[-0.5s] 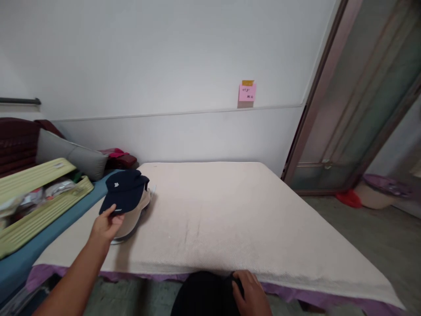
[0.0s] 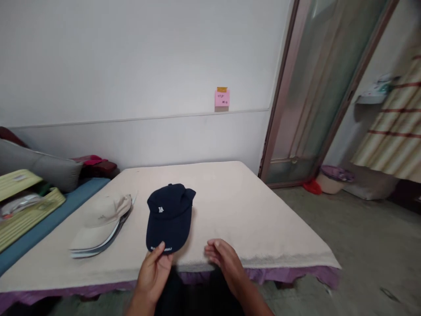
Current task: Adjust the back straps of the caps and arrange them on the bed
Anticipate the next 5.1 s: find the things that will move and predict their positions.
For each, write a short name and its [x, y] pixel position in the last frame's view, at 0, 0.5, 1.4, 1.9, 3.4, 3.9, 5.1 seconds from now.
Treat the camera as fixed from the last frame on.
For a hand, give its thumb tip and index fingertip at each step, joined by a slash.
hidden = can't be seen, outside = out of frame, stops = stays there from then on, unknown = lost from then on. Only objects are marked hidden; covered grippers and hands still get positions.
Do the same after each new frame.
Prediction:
navy blue baseball cap: [170, 215] [198, 236] [193, 232] [195, 244] stops
right hand: [216, 240]/[209, 245] [216, 215]/[210, 211] [216, 221]/[212, 220] [209, 211]/[205, 219] [197, 232]/[200, 237] [201, 228]/[203, 231] [200, 229]/[202, 233]

